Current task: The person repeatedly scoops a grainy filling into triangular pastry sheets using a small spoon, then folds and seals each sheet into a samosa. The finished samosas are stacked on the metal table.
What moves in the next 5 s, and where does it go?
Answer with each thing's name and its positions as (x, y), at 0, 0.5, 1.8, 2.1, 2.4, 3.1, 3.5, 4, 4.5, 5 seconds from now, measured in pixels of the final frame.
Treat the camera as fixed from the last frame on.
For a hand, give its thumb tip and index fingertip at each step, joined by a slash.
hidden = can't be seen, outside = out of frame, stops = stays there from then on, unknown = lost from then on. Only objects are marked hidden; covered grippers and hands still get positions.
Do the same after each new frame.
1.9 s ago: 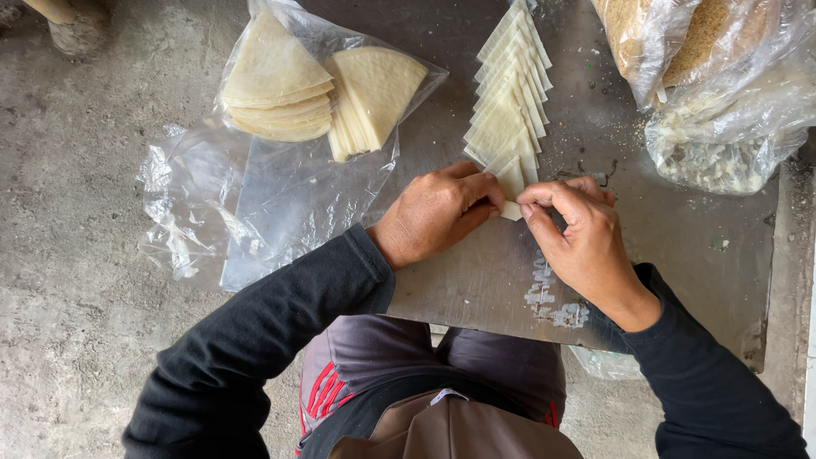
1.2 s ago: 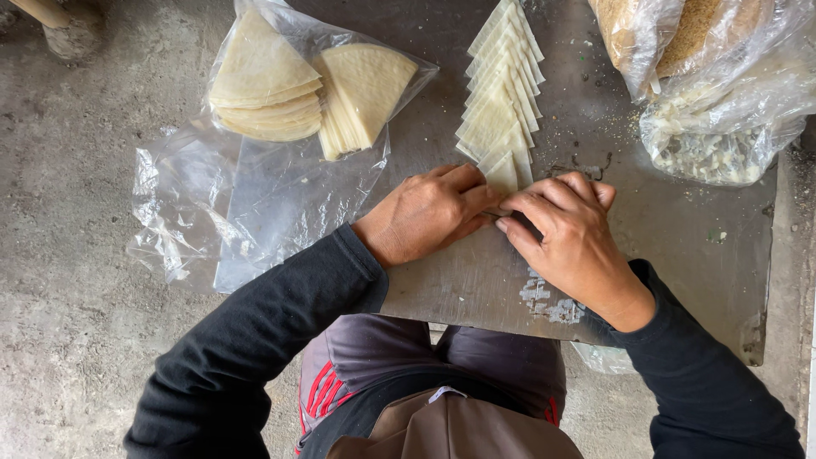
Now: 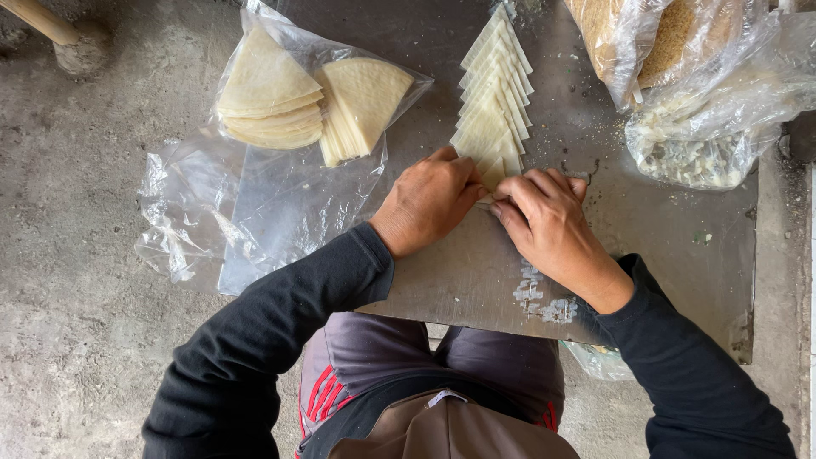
triangular pastry sheet: (490, 191) (490, 196) (492, 174) (490, 172) (500, 154) (611, 142) (688, 376) hidden hidden hidden
triangular pastry sheet: hidden hidden (487, 194) (487, 194) (487, 194) (498, 181) (492, 180) (478, 180) stops
small white plastic spoon: (637, 94) (637, 94) (637, 94) (637, 94) (637, 94) hidden hidden hidden hidden (645, 68)
left hand: (479, 192)/(469, 186) (481, 193)/(473, 181) (484, 184)/(475, 156) (475, 196)/(473, 140) (477, 195)/(474, 139) (473, 187)/(459, 168) (454, 185)/(443, 175) (435, 182)/(427, 168) (443, 185)/(439, 167) (447, 189)/(442, 170)
right hand: (497, 210)/(503, 199) (505, 201)/(507, 194) (505, 189)/(506, 181) (495, 205)/(510, 164) (501, 182)/(516, 123) (624, 156)/(632, 142) (688, 375)/(697, 372) (657, 329)/(658, 328) (701, 173)/(706, 160) (653, 85)/(657, 76)

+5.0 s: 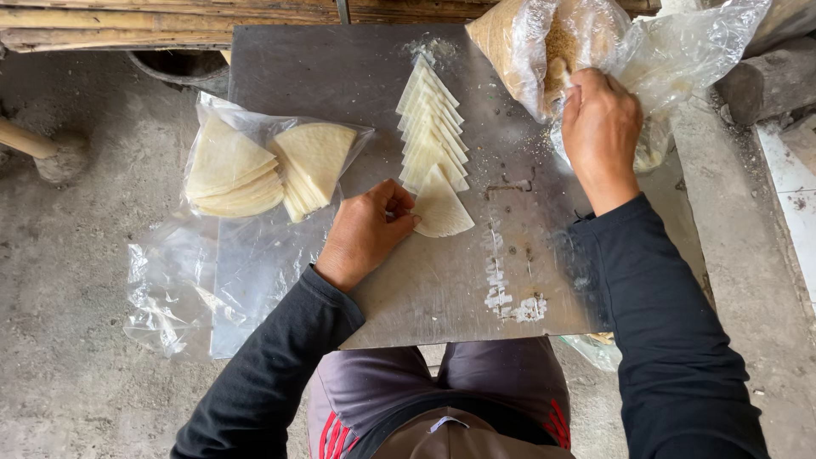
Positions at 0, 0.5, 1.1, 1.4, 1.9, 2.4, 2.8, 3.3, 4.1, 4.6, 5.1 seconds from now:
small white plastic spoon: (565, 79) (554, 98) (580, 79) (552, 126) (460, 206) (457, 204) (454, 205) (573, 87) (555, 105) stops
left hand: (414, 218)/(406, 203) (412, 220)/(405, 207) (411, 221)/(404, 208) (419, 219)/(409, 200) (420, 224)/(412, 204) (423, 224)/(412, 206) (421, 223)/(413, 204) (421, 221)/(413, 205) (418, 227)/(415, 210) (425, 231)/(420, 213) (441, 228)/(436, 218)
right hand: (576, 91)/(577, 83) (562, 100)/(560, 99) (601, 89)/(598, 84) (581, 136)/(578, 130) (491, 207)/(487, 200) (497, 212)/(481, 207) (489, 215)/(481, 212) (608, 92)/(600, 82) (492, 231)/(485, 220) (490, 234)/(479, 228) (486, 232)/(477, 224)

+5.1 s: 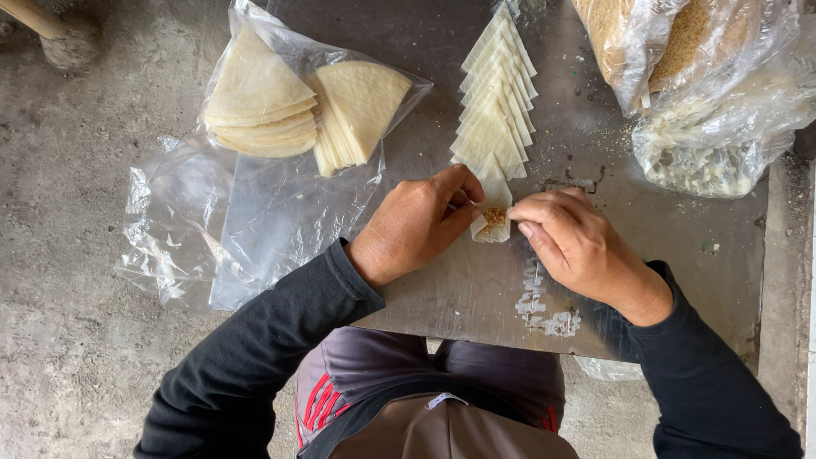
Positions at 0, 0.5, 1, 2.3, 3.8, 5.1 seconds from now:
left hand: (476, 212)/(472, 199) (482, 223)/(475, 212) (464, 239)/(478, 226) (477, 215)/(480, 203) (482, 202)/(473, 192) (482, 207)/(477, 181)
right hand: (522, 225)/(517, 214) (502, 230)/(508, 214) (500, 247)/(497, 229) (502, 231)/(501, 220) (497, 215)/(504, 198) (494, 235)/(499, 201)

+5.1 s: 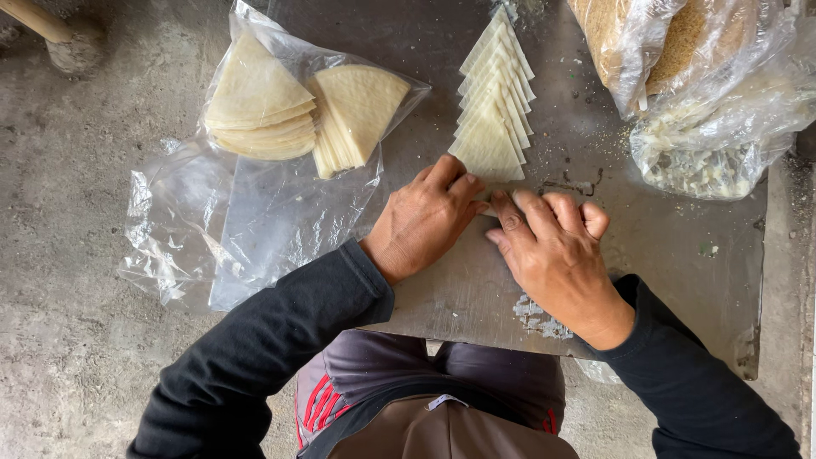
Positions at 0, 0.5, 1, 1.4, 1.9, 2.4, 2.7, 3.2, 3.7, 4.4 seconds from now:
triangular pastry sheet: (488, 207) (495, 185) (588, 228) (654, 386) hidden hidden hidden hidden hidden hidden
triangular pastry sheet: (487, 153) (487, 153) (487, 153) (487, 153) (487, 153) (487, 153) (493, 130) (495, 160) (497, 182) (495, 184)
left hand: (482, 209)/(477, 184) (473, 188)/(478, 166) (452, 156)/(446, 140) (446, 157)/(431, 145) (445, 155)/(430, 147) (465, 148)/(449, 141) (464, 138)/(458, 127) (469, 158)/(463, 148) (463, 181)/(454, 161) (462, 188)/(455, 165)
right hand: (493, 237)/(498, 204) (490, 210)/(504, 158) (593, 253)/(618, 231) (650, 382)/(650, 376) (685, 344)/(694, 340) (488, 216)/(516, 176) (507, 117)/(508, 114) (487, 188)/(489, 173) (621, 110)/(637, 91) (678, 64)/(680, 60)

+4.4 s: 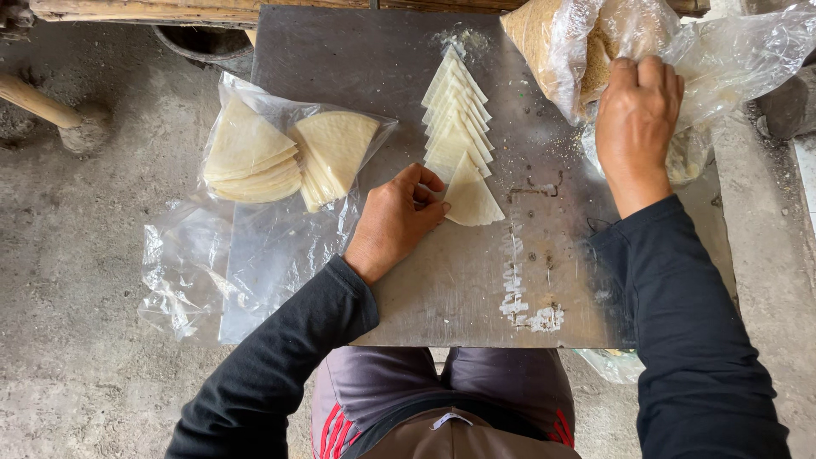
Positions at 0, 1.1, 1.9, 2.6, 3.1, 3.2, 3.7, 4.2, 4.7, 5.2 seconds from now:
small white plastic spoon: hidden (549, 156) (474, 202) (642, 64) (587, 108) stops
left hand: (444, 207)/(435, 187) (445, 208)/(434, 188) (443, 208)/(436, 186) (445, 204)/(442, 185) (453, 205)/(447, 193) (453, 209)/(449, 196) (460, 209)/(455, 191) (464, 223)/(464, 206) (460, 223)/(465, 206) (470, 226)/(464, 208)
right hand: (622, 71)/(624, 67) (582, 172)/(578, 163) (516, 218)/(503, 206) (687, 92)/(672, 91) (518, 226)/(511, 213) (512, 227)/(503, 216) (498, 209)/(490, 201) (483, 223)/(481, 211) (482, 238)/(482, 215) (490, 214)/(484, 209)

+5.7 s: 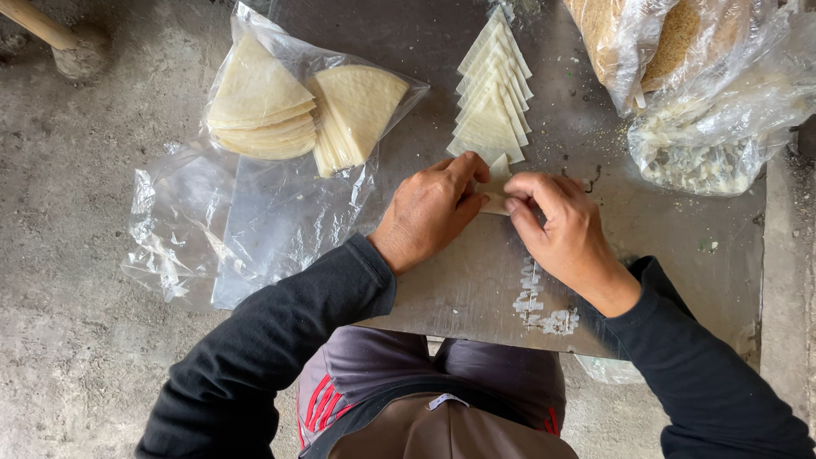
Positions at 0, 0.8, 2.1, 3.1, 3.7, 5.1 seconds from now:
left hand: (481, 200)/(476, 179) (476, 194)/(470, 180) (486, 186)/(471, 177) (475, 198)/(478, 174) (473, 166)/(473, 145) (463, 142)/(447, 138)
right hand: (509, 202)/(510, 190) (498, 210)/(503, 200) (507, 195)/(509, 178) (495, 218)/(498, 172) (509, 198)/(516, 180) (680, 264)/(709, 255)

